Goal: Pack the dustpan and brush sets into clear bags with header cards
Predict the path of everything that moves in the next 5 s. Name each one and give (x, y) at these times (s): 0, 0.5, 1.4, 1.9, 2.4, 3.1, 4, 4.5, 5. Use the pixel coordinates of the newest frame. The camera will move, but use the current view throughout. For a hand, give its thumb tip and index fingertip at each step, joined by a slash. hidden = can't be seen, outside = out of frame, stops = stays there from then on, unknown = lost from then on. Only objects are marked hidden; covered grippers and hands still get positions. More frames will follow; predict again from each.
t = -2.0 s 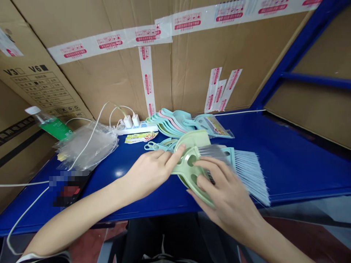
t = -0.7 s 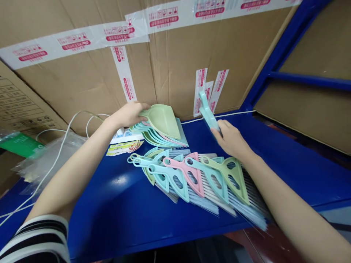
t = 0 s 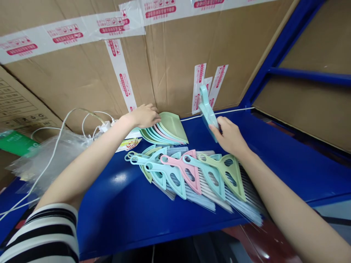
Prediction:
light blue dustpan: (209, 115) (210, 116) (174, 136) (103, 208) (82, 230) (73, 235) (69, 235) (70, 228) (87, 230)
light blue hand brush: (208, 113) (209, 113) (169, 138) (97, 212) (69, 237) (58, 241) (53, 242) (57, 231) (75, 227)
clear plastic bag: (210, 119) (211, 119) (176, 140) (96, 225) (70, 244) (61, 247) (75, 241) (62, 241) (66, 249)
yellow-green header card: hidden hidden (186, 129) (127, 191) (107, 216) (107, 219) (118, 149) stops
left hand: (158, 121)/(157, 123) (208, 165)/(222, 163) (154, 162)/(154, 133) (90, 217)/(97, 187) (57, 243)/(63, 209) (61, 241)/(64, 206) (30, 259)/(37, 217) (50, 240)/(55, 203) (71, 225)/(79, 193)
right hand: (209, 125)/(217, 129) (211, 124)/(216, 129) (193, 154)/(186, 160) (135, 220)/(136, 218) (132, 209)/(124, 207) (117, 211)/(113, 214) (122, 143)/(114, 145) (98, 201)/(102, 198) (105, 218)/(122, 200)

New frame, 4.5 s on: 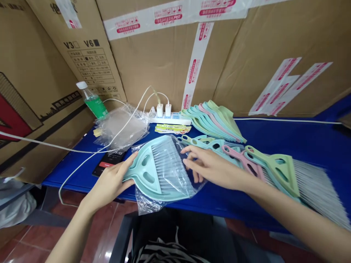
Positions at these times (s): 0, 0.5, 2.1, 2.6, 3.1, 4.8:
light blue dustpan: (160, 171) (181, 173) (221, 171) (223, 177) (251, 171) (229, 120)
light blue hand brush: (149, 170) (170, 170) (212, 162) (226, 175) (274, 175) (301, 166)
clear plastic bag: (167, 175) (188, 176) hidden (123, 125) stops
left hand: (134, 176)/(137, 152) (155, 170)/(162, 149) unknown
right hand: (181, 159)/(179, 158) (199, 171)/(197, 166) (256, 176)/(237, 159) (281, 181)/(261, 160) (276, 192)/(282, 201) (304, 180)/(287, 158)

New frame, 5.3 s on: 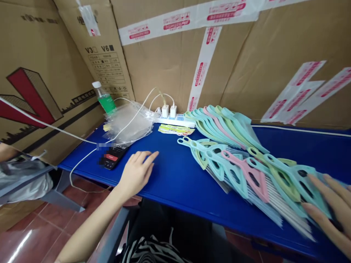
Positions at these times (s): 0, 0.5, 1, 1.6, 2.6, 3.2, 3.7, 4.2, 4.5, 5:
left hand: (151, 162)/(157, 153) (122, 157)/(117, 152) (122, 152)/(113, 141) (127, 155)/(127, 153) (183, 144)/(187, 132) (175, 149)/(183, 147) (169, 152)/(164, 155) stops

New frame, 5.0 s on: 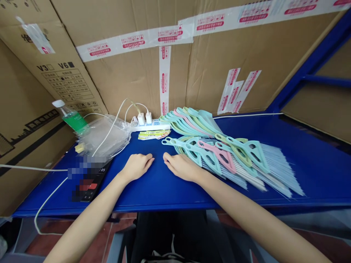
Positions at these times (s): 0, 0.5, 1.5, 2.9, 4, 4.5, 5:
light blue dustpan: (206, 119) (206, 119) (205, 120) (171, 146) (163, 174) (160, 174) (158, 178)
light blue hand brush: (256, 154) (256, 154) (253, 153) (260, 151) (176, 168) (153, 172) (151, 174)
left hand: (152, 159)/(148, 165) (151, 158)/(149, 163) (187, 129)/(188, 127) (154, 161)/(158, 161) (135, 182)/(145, 182) (129, 170)/(133, 164) (129, 171)/(139, 169)
right hand: (165, 163)/(164, 164) (185, 160)/(182, 166) (244, 149)/(233, 143) (248, 151)/(236, 144) (168, 178)/(152, 171) (142, 179)/(134, 171) (175, 155)/(165, 151)

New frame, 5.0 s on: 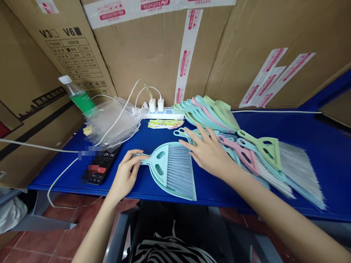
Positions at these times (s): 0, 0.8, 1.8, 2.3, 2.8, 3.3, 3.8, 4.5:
light blue dustpan: (173, 170) (180, 170) stops
left hand: (140, 159)/(150, 158) (141, 161)/(153, 162) (151, 169)/(158, 161) (150, 170)/(156, 158) (149, 170)/(156, 158) (149, 170)/(156, 158) (150, 169)/(153, 162) (150, 167)/(152, 164)
right hand: (190, 147)/(178, 141) (200, 145)/(189, 141) (178, 192)/(166, 164) (173, 196)/(157, 169) stops

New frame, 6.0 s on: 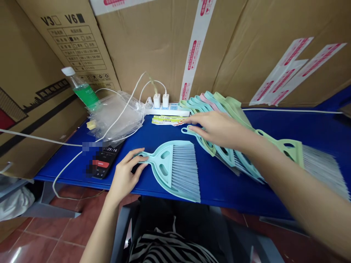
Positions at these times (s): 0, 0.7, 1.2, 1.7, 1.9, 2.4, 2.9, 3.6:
yellow-green header card: (169, 120) (169, 120) (172, 120) (187, 154) (187, 159) (188, 167) stops
right hand: (188, 128)/(180, 128) (186, 115)/(184, 120) (185, 116)/(183, 125) (192, 167)/(185, 172) (187, 175)/(180, 178) (185, 174)/(179, 149) (183, 181)/(179, 149) (182, 185)/(177, 152)

